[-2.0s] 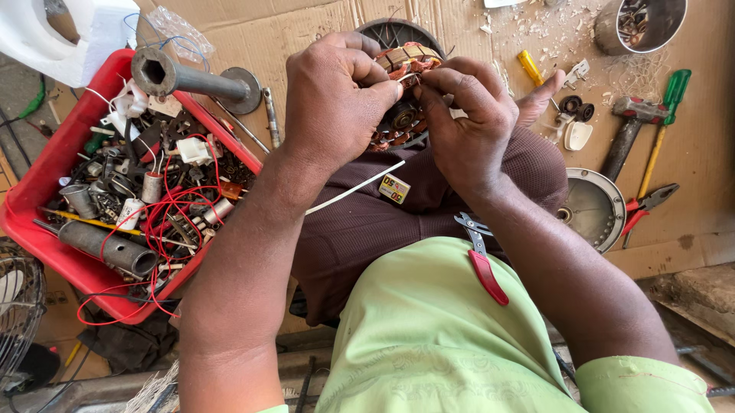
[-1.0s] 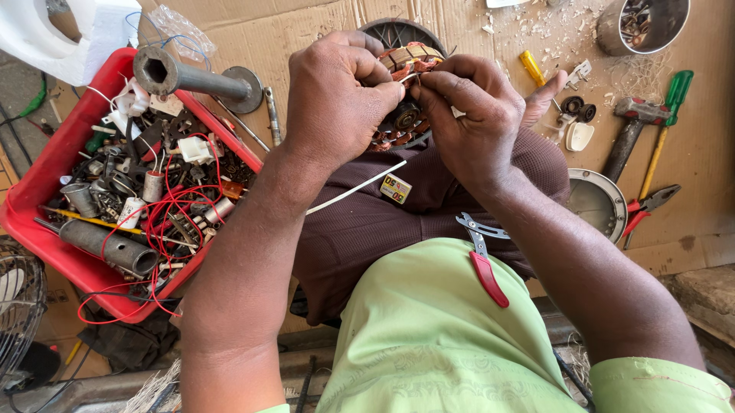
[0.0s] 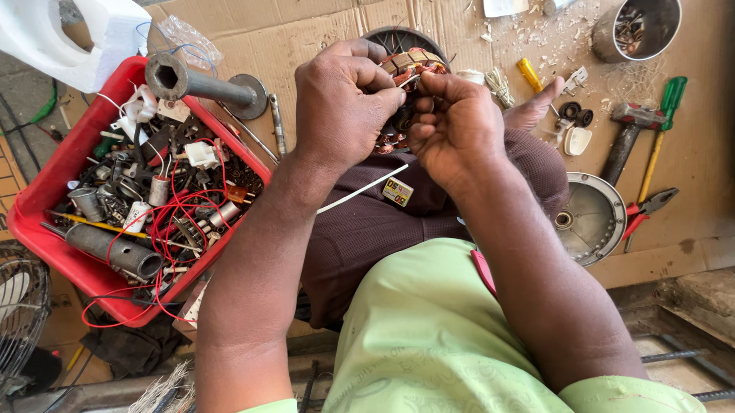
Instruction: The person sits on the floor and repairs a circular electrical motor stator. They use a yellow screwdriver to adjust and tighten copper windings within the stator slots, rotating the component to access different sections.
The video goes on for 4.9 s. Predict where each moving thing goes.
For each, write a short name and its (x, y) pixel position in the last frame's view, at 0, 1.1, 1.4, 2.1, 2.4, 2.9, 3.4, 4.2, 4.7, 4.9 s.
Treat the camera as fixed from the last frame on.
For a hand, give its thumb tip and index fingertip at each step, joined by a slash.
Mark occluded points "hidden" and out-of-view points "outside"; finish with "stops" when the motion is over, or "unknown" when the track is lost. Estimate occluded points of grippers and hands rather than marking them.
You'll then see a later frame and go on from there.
right hand: (430, 74)/(429, 85) (418, 92)/(423, 84) (420, 90)/(426, 89) (440, 84)/(433, 94) (418, 103)/(430, 82) (421, 91)/(426, 90) (436, 76)/(428, 89) (427, 71)/(421, 83) (445, 85)/(437, 85) (428, 89)/(424, 86)

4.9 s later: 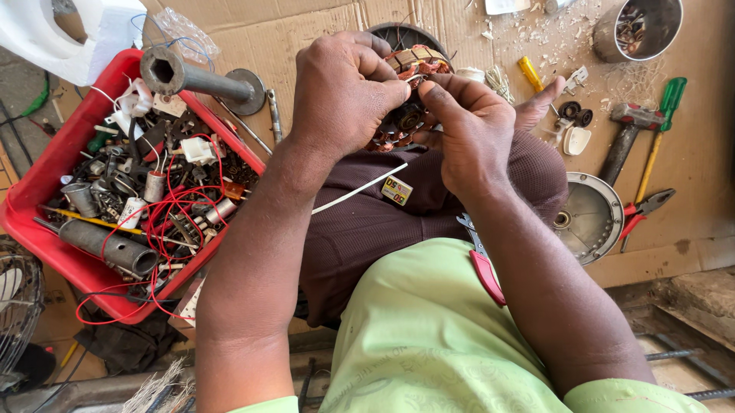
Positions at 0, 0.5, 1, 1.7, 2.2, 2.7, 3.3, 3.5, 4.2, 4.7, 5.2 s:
copper-wound motor stator: (410, 100) (407, 100) (399, 101) (415, 107) (408, 108) (404, 117) (406, 101) (413, 100) (420, 92) (421, 98) (426, 98)
left hand: (402, 88)/(396, 75) (404, 87)/(397, 70) (395, 89)/(390, 74) (403, 94)/(400, 80) (398, 94)/(396, 85) (400, 104)/(400, 88) (419, 86)/(398, 82) (426, 74)/(395, 97) (413, 71)/(415, 55) (413, 84)/(431, 64) (422, 88)/(425, 70)
right hand: (430, 86)/(426, 83) (433, 71)/(419, 80) (425, 77)/(418, 82) (425, 100)/(429, 85) (420, 96)/(414, 73) (413, 104)/(410, 84) (421, 104)/(423, 80) (434, 101)/(437, 81) (394, 107)/(390, 109) (426, 116)/(434, 94) (447, 99)/(455, 85)

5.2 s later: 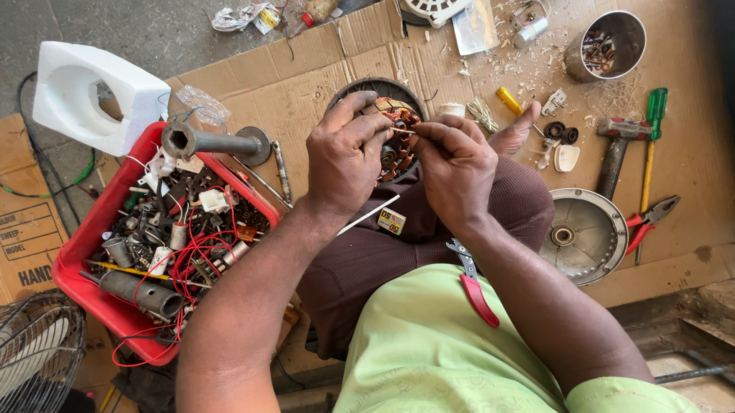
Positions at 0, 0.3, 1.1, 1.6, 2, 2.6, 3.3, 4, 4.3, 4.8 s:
left hand: (389, 132)/(388, 117) (389, 133)/(387, 120) (387, 131)/(386, 123) (386, 133)/(387, 124) (389, 133)/(388, 125) (388, 133)/(388, 123) (389, 134)/(389, 121) (383, 130)/(383, 102) stops
right hand: (415, 139)/(419, 126) (413, 135)/(416, 123) (422, 129)/(420, 120) (421, 129)/(419, 120) (421, 132)/(419, 123) (420, 131)/(421, 117) (414, 118)/(422, 107) (410, 109)/(414, 97) (412, 113)/(411, 98) (407, 125)/(408, 113)

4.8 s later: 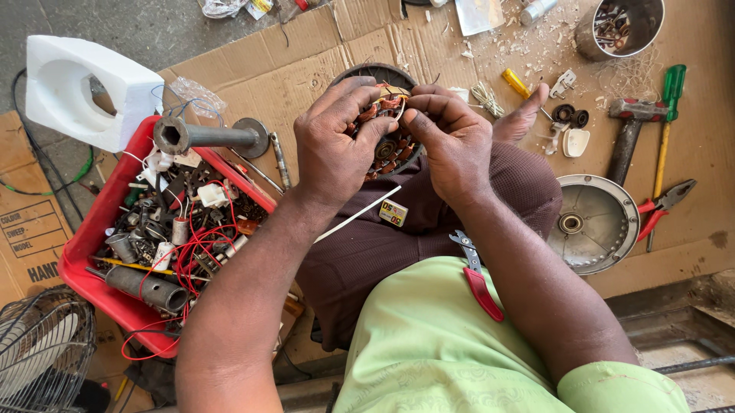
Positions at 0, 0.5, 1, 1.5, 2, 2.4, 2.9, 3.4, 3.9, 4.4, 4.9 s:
copper-wound motor stator: (389, 131) (390, 130) (388, 132) (380, 138) (384, 186) (380, 196) (374, 196) stops
left hand: (393, 120)/(381, 91) (398, 120)/(381, 89) (391, 129)/(384, 90) (386, 132)/(363, 98) (385, 207)/(378, 175) (378, 218)/(373, 204) (362, 212)/(369, 193) (374, 210)/(365, 191) (380, 211)/(371, 190) (384, 210)/(372, 189) (379, 203)/(373, 186)
right hand: (408, 114)/(409, 101) (402, 123)/(407, 100) (402, 122)/(405, 104) (464, 100)/(460, 95) (473, 127)/(484, 103) (453, 201)/(451, 177) (402, 237)/(404, 190) (397, 230)/(402, 188) (403, 227)/(405, 188) (405, 227)/(409, 194) (390, 225)/(390, 197)

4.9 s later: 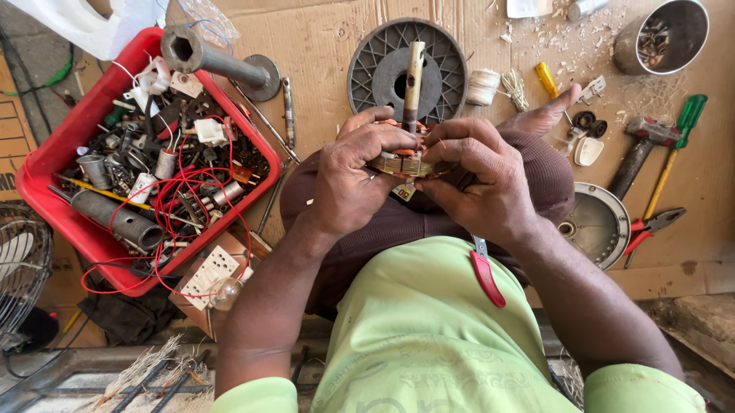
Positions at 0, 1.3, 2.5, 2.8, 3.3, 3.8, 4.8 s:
copper-wound motor stator: (408, 154) (374, 137) (424, 117) (419, 138) (417, 144) (420, 141) (426, 133)
yellow-handled screwdriver: (549, 83) (549, 83) (621, 0) (551, 75) (537, 148) (502, 185) (483, 211)
left hand: (412, 162)/(413, 142) (372, 151)/(369, 121) (432, 152)/(422, 94) (440, 172)/(423, 120) (433, 177)/(417, 124) (432, 177)/(421, 125) (427, 165)/(423, 114)
right hand: (418, 188)/(429, 156) (555, 64)/(580, 78) outside (563, 77)/(603, 26) (510, 164)/(538, 139) (467, 193)/(490, 179) (456, 211)/(461, 205)

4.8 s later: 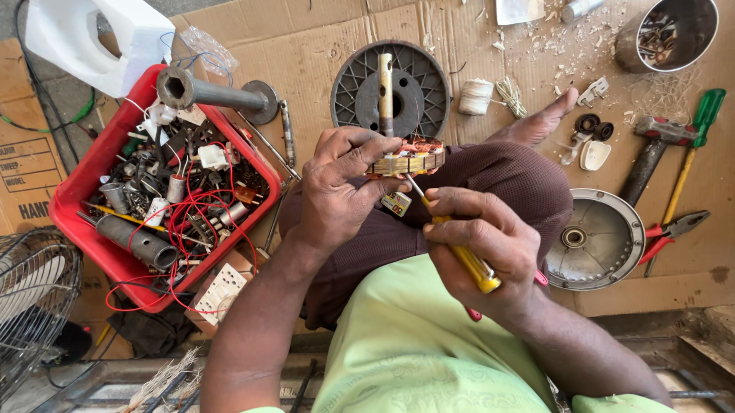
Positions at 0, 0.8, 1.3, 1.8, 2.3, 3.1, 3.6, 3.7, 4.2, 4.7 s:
copper-wound motor stator: (402, 157) (404, 155) (406, 158) (396, 156) (388, 169) stops
yellow-handled screwdriver: (455, 236) (493, 237) (475, 230) (455, 230) (545, 153) (448, 92) (441, 89) (438, 87) (426, 82) (421, 74)
left hand: (406, 188)/(396, 140) (406, 191)/(397, 154) (412, 191)/(403, 150) (408, 176)/(393, 135) (399, 193)/(380, 153) (405, 206)/(378, 164) (404, 207)/(379, 167) (405, 206)/(380, 166) (404, 206)/(382, 164) (403, 197)/(383, 156)
right hand: (430, 236)/(431, 232) (461, 235)/(473, 225) (450, 226)/(450, 216) (434, 227)/(433, 220) (520, 171)/(581, 84) (426, 103)/(478, 6) (421, 106)/outside (418, 105)/(459, 0) (404, 107)/outside (403, 97)/outside

